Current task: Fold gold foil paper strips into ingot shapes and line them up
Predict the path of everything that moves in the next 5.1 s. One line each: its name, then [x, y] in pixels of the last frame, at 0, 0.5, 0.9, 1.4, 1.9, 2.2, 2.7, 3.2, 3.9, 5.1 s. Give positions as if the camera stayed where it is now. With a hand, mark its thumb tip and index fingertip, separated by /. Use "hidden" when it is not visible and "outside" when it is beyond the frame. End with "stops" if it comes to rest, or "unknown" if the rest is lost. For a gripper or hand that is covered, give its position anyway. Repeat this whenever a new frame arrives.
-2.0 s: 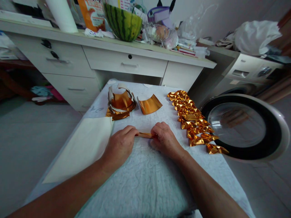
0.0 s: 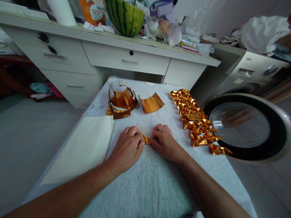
gold foil paper strip with white backing: [145, 139] [146, 140] [145, 140] [146, 140] [145, 140] [146, 141] [146, 139] [145, 140] [145, 139] [143, 130]
left hand: [143, 141]/[143, 145] [141, 142]/[143, 144] [142, 141]/[146, 141] [142, 142]/[148, 140] [142, 142]/[149, 140] [142, 141]/[149, 140] [143, 141]/[148, 140] [142, 142]/[148, 140] [141, 143]/[148, 139] [138, 130]/[137, 122]
right hand: [150, 140]/[152, 143] [150, 139]/[152, 142] [149, 139]/[152, 142] [150, 142]/[152, 141] [151, 140]/[152, 142] [152, 140]/[150, 139] [146, 139]/[149, 125] [152, 140]/[151, 120] [157, 140]/[157, 120] [152, 137]/[156, 117]

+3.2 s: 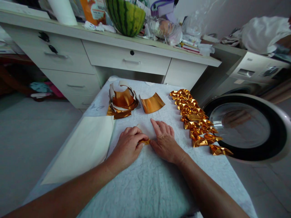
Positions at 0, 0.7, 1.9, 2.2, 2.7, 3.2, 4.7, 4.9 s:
gold foil paper strip with white backing: [145, 140] [146, 139] [144, 130] [146, 132] [145, 131] [147, 133] [148, 136] [148, 136]
left hand: [143, 142]/[149, 140] [142, 143]/[148, 139] [139, 130]/[138, 122] [141, 133]/[137, 131] [139, 132]/[135, 131] [143, 136]/[141, 131] [143, 146]/[147, 147] [144, 148]/[146, 148]
right hand: [152, 140]/[151, 120] [157, 141]/[157, 120] [153, 137]/[157, 117] [152, 140]/[148, 135] [153, 141]/[148, 137] [152, 133]/[151, 134] [154, 134]/[155, 137] [154, 135]/[155, 135]

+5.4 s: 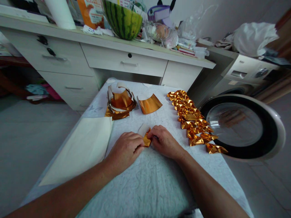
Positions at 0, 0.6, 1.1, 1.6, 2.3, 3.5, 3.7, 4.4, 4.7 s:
left hand: [143, 147]/[143, 149] [142, 146]/[142, 148] [141, 144]/[141, 149] [139, 144]/[139, 149] [138, 144]/[138, 148] [137, 146]/[144, 141] stops
right hand: [155, 139]/[148, 141] [147, 145]/[146, 145] [146, 144]/[147, 145] [146, 142]/[147, 145] [145, 141]/[146, 144] [144, 142]/[146, 144] [144, 141]/[146, 143] [144, 143]/[146, 138] [147, 141]/[143, 133]

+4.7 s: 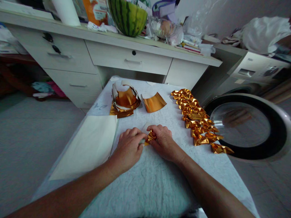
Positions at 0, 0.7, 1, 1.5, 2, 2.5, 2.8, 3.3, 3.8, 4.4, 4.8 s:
gold foil paper strip with white backing: [149, 136] [149, 135] [149, 135] [149, 135] [149, 134] [148, 133] [148, 131] stops
left hand: [141, 144]/[148, 139] [145, 142]/[148, 140] [145, 142]/[147, 141] [141, 142]/[145, 137] [145, 141]/[145, 131] [144, 140]/[146, 125] [143, 140]/[146, 122] [142, 139]/[145, 121] [144, 138]/[146, 136] [143, 131]/[142, 131] [143, 131]/[142, 132]
right hand: [151, 139]/[147, 131] [151, 140]/[151, 133] [153, 140]/[149, 130] [157, 140]/[151, 130] [156, 129]/[155, 127] [156, 130]/[154, 125] [157, 130]/[154, 125] [154, 132]/[152, 128] [155, 131]/[157, 129] [154, 132]/[154, 132] [155, 132]/[156, 125]

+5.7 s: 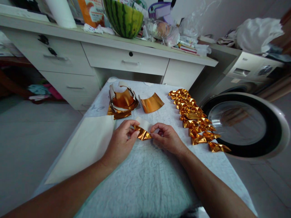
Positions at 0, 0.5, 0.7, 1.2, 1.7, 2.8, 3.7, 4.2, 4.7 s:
left hand: [139, 131]/[139, 126] [139, 130]/[138, 130] [141, 131]/[141, 126] [140, 133]/[141, 122] [138, 134]/[145, 128] [141, 143]/[142, 144] [143, 144]/[142, 145] [142, 145]/[144, 142] [140, 145]/[145, 139]
right hand: [149, 134]/[151, 135] [149, 135]/[151, 135] [149, 134]/[151, 135] [155, 142]/[149, 132] [152, 142]/[146, 143] [144, 143]/[146, 144] [146, 141]/[147, 139] [145, 143]/[147, 139] [146, 142]/[145, 131]

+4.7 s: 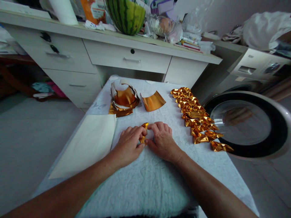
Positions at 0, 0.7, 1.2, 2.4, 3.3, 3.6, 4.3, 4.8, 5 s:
gold foil paper strip with white backing: [144, 133] [145, 133] [146, 134] [148, 129] [146, 131] stops
left hand: [142, 143]/[146, 137] [141, 144]/[146, 139] [141, 144]/[146, 141] [142, 132]/[144, 126] [137, 132]/[141, 133] [136, 133]/[140, 135] [138, 135]/[143, 136] [148, 144]/[142, 142] [147, 146]/[144, 143]
right hand: [147, 140]/[147, 129] [154, 134]/[149, 120] [151, 127]/[148, 128] [155, 126]/[156, 125] [155, 133]/[151, 133] [158, 135]/[149, 134] [158, 138]/[150, 134] [152, 139]/[151, 139] [151, 137]/[150, 139]

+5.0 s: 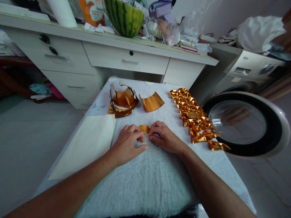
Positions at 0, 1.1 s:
left hand: [146, 146]/[143, 143] [144, 142]/[146, 138]

